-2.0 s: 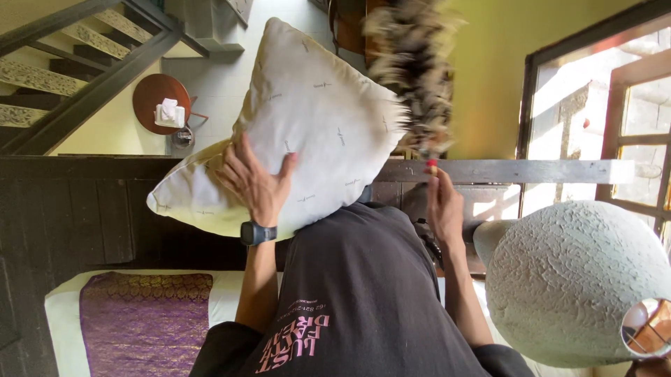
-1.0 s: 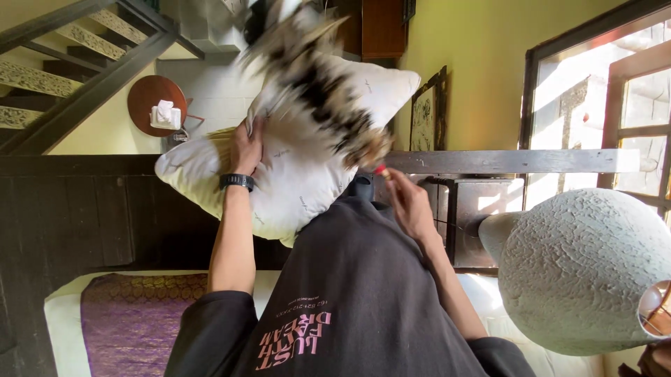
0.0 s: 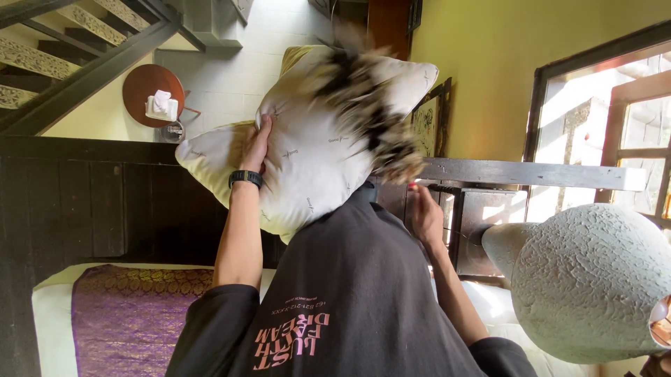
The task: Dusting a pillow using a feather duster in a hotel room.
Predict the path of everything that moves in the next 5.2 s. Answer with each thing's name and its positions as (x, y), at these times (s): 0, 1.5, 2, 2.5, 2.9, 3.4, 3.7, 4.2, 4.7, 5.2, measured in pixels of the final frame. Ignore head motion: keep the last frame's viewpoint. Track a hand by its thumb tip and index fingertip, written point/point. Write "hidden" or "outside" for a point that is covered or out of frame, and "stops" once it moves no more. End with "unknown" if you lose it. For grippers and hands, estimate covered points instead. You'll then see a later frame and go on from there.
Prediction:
white pillow: (309, 145) (309, 137) (316, 140) (328, 135) (344, 142) (313, 146) (304, 147) (305, 142) (336, 133) (341, 141)
feather duster: (365, 110) (359, 88) (384, 76) (461, 118) (345, 82) (396, 61) (343, 92) (395, 73) (453, 63) (367, 61)
left hand: (270, 113)/(265, 124) (278, 120)/(280, 128) (315, 119)/(302, 118) (341, 135)/(310, 112) (334, 132)/(341, 128) (267, 129)/(257, 135) (265, 128)/(248, 150) (250, 104)/(245, 111) (277, 159)/(278, 147) (295, 186)/(293, 190)
right hand: (414, 193)/(408, 189) (419, 184)/(413, 178) (419, 180)/(414, 173) (468, 189)/(464, 185) (421, 170)/(416, 164) (437, 150)/(431, 144) (411, 164)/(406, 158) (436, 174)/(430, 166) (467, 159)/(460, 151) (476, 132)/(468, 123)

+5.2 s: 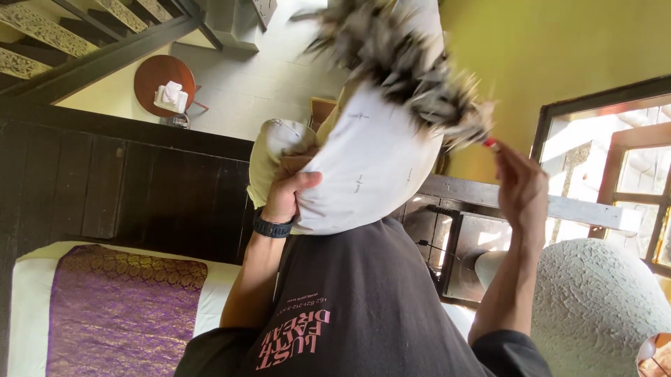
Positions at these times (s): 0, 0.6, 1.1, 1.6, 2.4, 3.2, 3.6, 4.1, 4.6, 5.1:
white pillow: (367, 141) (368, 144) (344, 141) (337, 134) (334, 132) (331, 136) (348, 140) (360, 130) (352, 135) (330, 131)
feather duster: (404, 73) (394, 88) (355, 95) (456, 113) (459, 115) (445, 102) (399, 96) (315, 133) (443, 56) (435, 113)
left hand: (315, 177)/(312, 180) (315, 179)/(311, 185) (272, 158)/(274, 142) (249, 140)/(252, 129) (250, 118)/(245, 119) (278, 124)/(281, 130) (294, 158)/(302, 161) (310, 173)/(307, 178) (288, 149)/(280, 148) (273, 114)/(271, 82)
right hand: (495, 157)/(488, 148) (474, 172)/(472, 168) (426, 188)/(416, 184) (452, 197)/(449, 189) (437, 206)/(433, 198) (438, 200)/(435, 194) (464, 180)/(461, 173) (432, 165)/(427, 164) (460, 148)/(450, 140) (452, 193)/(445, 190)

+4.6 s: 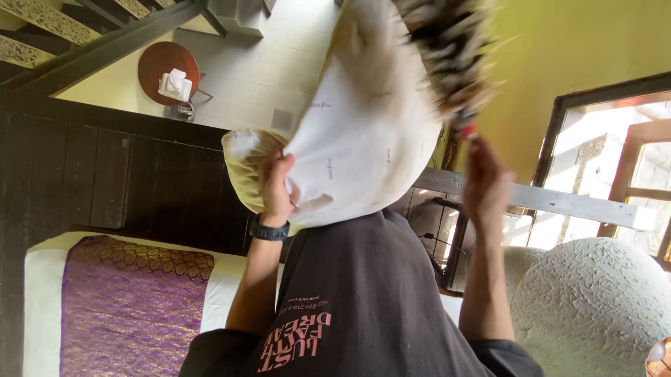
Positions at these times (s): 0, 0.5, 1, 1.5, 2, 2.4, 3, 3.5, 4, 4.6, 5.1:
white pillow: (356, 136) (334, 132) (335, 148) (335, 139) (333, 121) (371, 131) (354, 150) (362, 137) (329, 132) (340, 133) (331, 134)
feather duster: (451, 52) (441, 109) (375, 106) (409, 92) (478, 109) (334, 144) (422, 94) (466, 60) (435, 99) (378, 102) (450, 93)
left hand: (291, 152)/(283, 152) (275, 116)/(272, 84) (339, 104)/(321, 111) (311, 94)/(301, 99) (270, 140)/(268, 133) (317, 172)/(303, 126) (348, 160)/(337, 121) (336, 157)/(335, 153) (289, 133)/(278, 116) (342, 92)/(314, 81) (327, 96)/(314, 94)
right hand: (469, 149)/(459, 140) (460, 191)/(453, 188) (417, 204)/(412, 198) (430, 193)/(423, 185) (478, 199)/(471, 194) (448, 197)/(442, 188) (475, 185)/(472, 174) (495, 143)/(491, 138) (458, 192)/(452, 187) (422, 204)/(420, 198) (436, 191)/(434, 178)

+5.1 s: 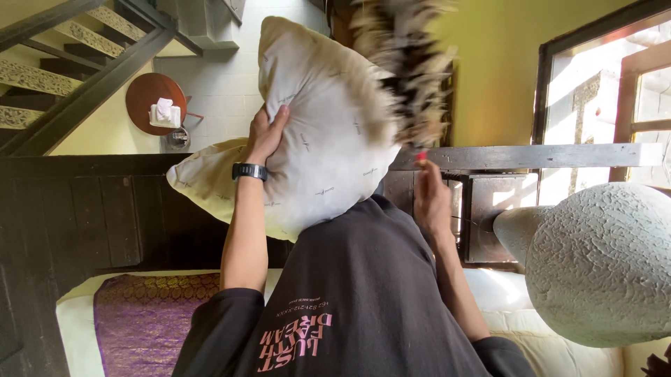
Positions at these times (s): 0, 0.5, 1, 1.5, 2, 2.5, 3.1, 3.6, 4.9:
white pillow: (304, 141) (304, 138) (302, 142) (302, 134) (285, 145) (291, 141) (291, 131) (324, 141) (333, 90)
feather duster: (411, 75) (438, 98) (410, 85) (307, 142) (364, 92) (419, 85) (422, 76) (264, 100) hidden
left hand: (289, 106)/(279, 105) (274, 104)/(258, 108) (263, 104)/(253, 111) (250, 106)/(249, 107) (236, 108)/(240, 116) (237, 109)/(245, 120) (243, 123)/(242, 120) (293, 132)/(286, 118) (232, 159)/(230, 150)
right hand: (419, 176)/(414, 165) (437, 181)/(428, 176) (425, 179)/(414, 177) (387, 202)/(381, 197) (392, 195)/(386, 185) (425, 166)/(417, 163) (438, 169)/(436, 161) (385, 145)/(378, 138) (460, 79)/(435, 68)

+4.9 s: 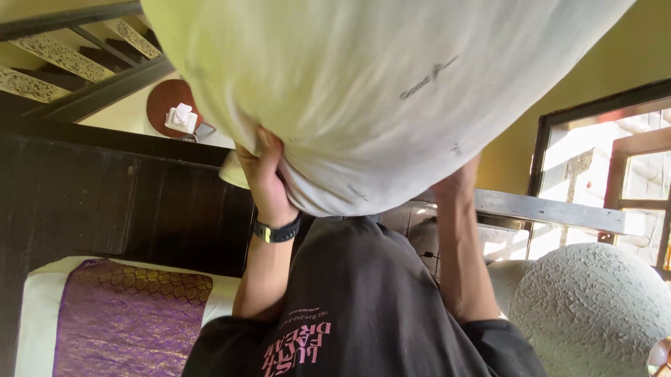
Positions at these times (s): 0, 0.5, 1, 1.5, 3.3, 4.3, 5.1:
white pillow: (367, 94) (392, 133) (388, 149) (349, 141) (315, 140) (316, 134) (308, 130)
feather duster: hidden (588, 14) (402, 19) (441, 53) (326, 119) (449, 117) (416, 81)
left hand: (267, 135)/(265, 128) (237, 175)/(234, 158) (348, 154)/(315, 111) (283, 128)/(287, 144) (240, 127)/(241, 141) (233, 110)/(234, 127) (245, 119)/(237, 125)
right hand: (478, 108)/(456, 96) (536, 83)/(525, 83) (411, 109)/(418, 119) (443, 135)/(429, 134) (401, 190)/(396, 181) (422, 189)/(422, 195) (394, 139)/(399, 148)

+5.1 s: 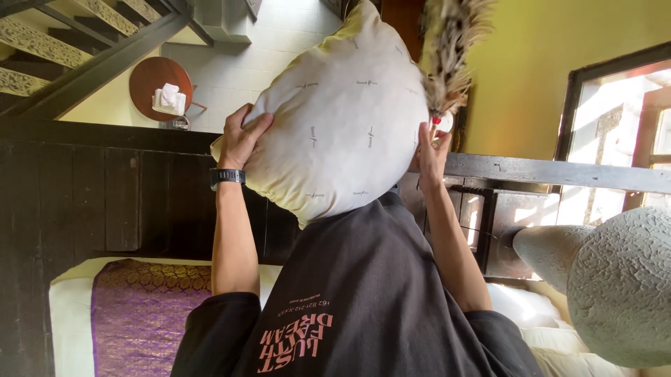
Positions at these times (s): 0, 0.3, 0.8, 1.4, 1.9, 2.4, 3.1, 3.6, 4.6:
white pillow: (338, 120) (336, 122) (335, 147) (351, 134) (335, 137) stops
feather duster: (449, 58) (474, 57) (486, 74) (592, 93) (469, 100) (489, 119) (474, 120) (336, 186) (460, 116)
left hand: (274, 116)/(265, 123) (263, 104)/(261, 114) (261, 108)/(270, 102) (265, 97)/(263, 105) (263, 94)/(258, 101) (258, 91)/(251, 106) stops
right hand: (426, 123)/(429, 132) (429, 131)/(439, 125) (456, 147)/(463, 148) (487, 137)/(493, 147) (446, 203)/(438, 200) (456, 210)/(452, 209) (477, 212)/(467, 209) (414, 218)/(412, 215) (468, 207)/(460, 204)

